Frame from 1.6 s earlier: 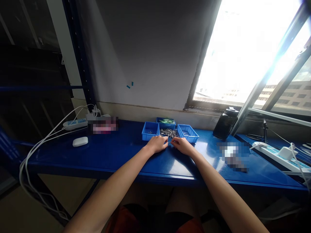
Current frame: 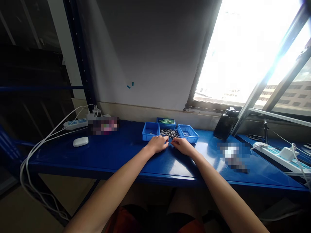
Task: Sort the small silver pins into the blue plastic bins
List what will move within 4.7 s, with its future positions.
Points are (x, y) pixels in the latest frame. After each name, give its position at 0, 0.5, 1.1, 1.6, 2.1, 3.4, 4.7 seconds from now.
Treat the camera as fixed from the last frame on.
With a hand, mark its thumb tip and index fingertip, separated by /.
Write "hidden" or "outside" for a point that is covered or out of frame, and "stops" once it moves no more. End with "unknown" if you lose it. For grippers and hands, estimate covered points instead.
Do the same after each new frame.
left hand: (168, 143)/(166, 142) (168, 144)/(167, 142) (168, 143)/(167, 142) (172, 142)/(174, 139) (172, 143)/(175, 140) (171, 141)/(171, 141) (169, 146)/(168, 145)

